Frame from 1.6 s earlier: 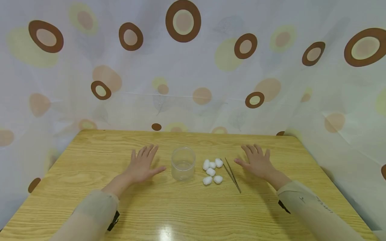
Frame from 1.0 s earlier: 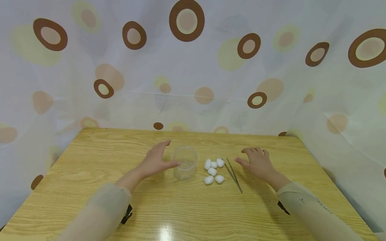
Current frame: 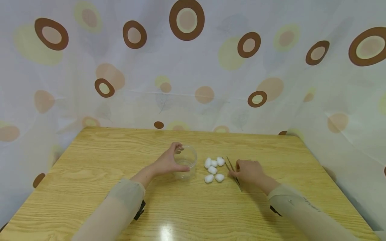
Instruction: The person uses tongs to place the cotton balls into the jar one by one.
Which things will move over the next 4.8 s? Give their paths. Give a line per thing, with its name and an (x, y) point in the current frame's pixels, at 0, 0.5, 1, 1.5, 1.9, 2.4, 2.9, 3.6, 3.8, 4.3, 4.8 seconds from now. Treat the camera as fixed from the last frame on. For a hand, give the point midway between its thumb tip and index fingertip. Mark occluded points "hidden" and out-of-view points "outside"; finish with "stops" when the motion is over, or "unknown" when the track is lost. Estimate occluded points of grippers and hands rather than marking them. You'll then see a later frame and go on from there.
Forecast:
metal tweezers: (233, 173) (232, 165) (237, 159) (241, 154) (240, 155) (238, 158) (233, 161) (236, 157) (237, 156) (236, 154) (233, 151)
white cotton ball: (221, 161) (221, 161) (221, 161) (221, 161) (221, 161) (221, 161) (219, 161) (222, 156) (222, 155) (221, 152) (218, 150)
right hand: (236, 171) (238, 170) (242, 165) (246, 155) (243, 157) (241, 159) (237, 162) (241, 159) (242, 158) (241, 156) (238, 154)

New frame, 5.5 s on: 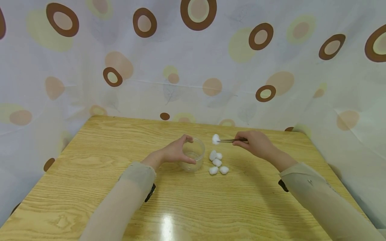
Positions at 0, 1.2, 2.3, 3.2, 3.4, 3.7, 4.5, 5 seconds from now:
metal tweezers: (232, 141) (214, 136) (205, 143) (219, 141) (223, 143) (229, 146) (233, 152) (231, 156)
white cotton ball: (216, 139) (198, 136) (191, 143) (186, 153) stops
right hand: (237, 144) (220, 140) (212, 145) (224, 145) (228, 146) (234, 149) (238, 155) (237, 158)

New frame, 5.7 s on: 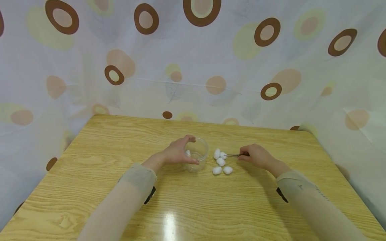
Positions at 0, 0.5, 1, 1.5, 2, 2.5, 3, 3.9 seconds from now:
metal tweezers: (236, 155) (242, 153) (245, 151) (244, 148) (244, 147) (242, 146) (241, 145) (232, 141)
white cotton ball: (223, 155) (228, 153) (230, 150) (229, 148) (228, 146) (226, 145) (225, 144) (215, 141)
right hand: (242, 158) (248, 157) (250, 154) (249, 152) (249, 151) (247, 149) (247, 148) (238, 145)

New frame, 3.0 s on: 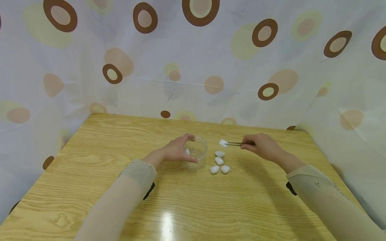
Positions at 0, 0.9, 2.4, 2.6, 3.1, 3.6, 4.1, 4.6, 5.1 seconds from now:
metal tweezers: (239, 144) (230, 141) (209, 142) (209, 142) (217, 140) (230, 142) (236, 149) (234, 151) (232, 154)
white cotton ball: (223, 143) (213, 140) (194, 144) (199, 155) stops
right hand: (244, 147) (235, 144) (215, 146) (216, 145) (223, 143) (235, 145) (240, 152) (239, 154) (238, 157)

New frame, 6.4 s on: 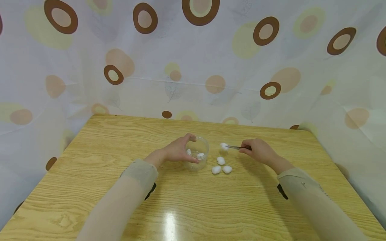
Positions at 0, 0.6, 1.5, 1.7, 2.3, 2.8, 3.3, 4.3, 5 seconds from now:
metal tweezers: (238, 147) (240, 144) (238, 140) (236, 138) (230, 137) (221, 139) (215, 140) (213, 140) (223, 139)
white cotton ball: (224, 146) (226, 143) (222, 138) (220, 137) (213, 136) (205, 138) (199, 140) (195, 151) (195, 151)
right hand: (243, 151) (245, 147) (242, 143) (240, 142) (234, 141) (226, 142) (221, 143) (220, 144) (228, 143)

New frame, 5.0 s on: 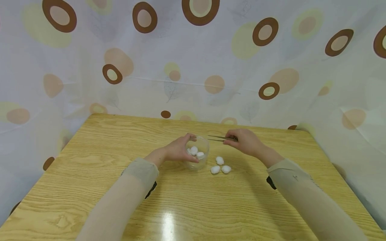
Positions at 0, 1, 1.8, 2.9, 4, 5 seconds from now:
metal tweezers: (223, 139) (231, 147) (234, 153) (232, 160) (235, 155) (236, 150)
white cotton ball: (220, 161) (220, 161) (220, 161) (220, 161) (222, 156) (221, 150)
right hand: (228, 143) (236, 149) (238, 154) (238, 161) (241, 157) (241, 153)

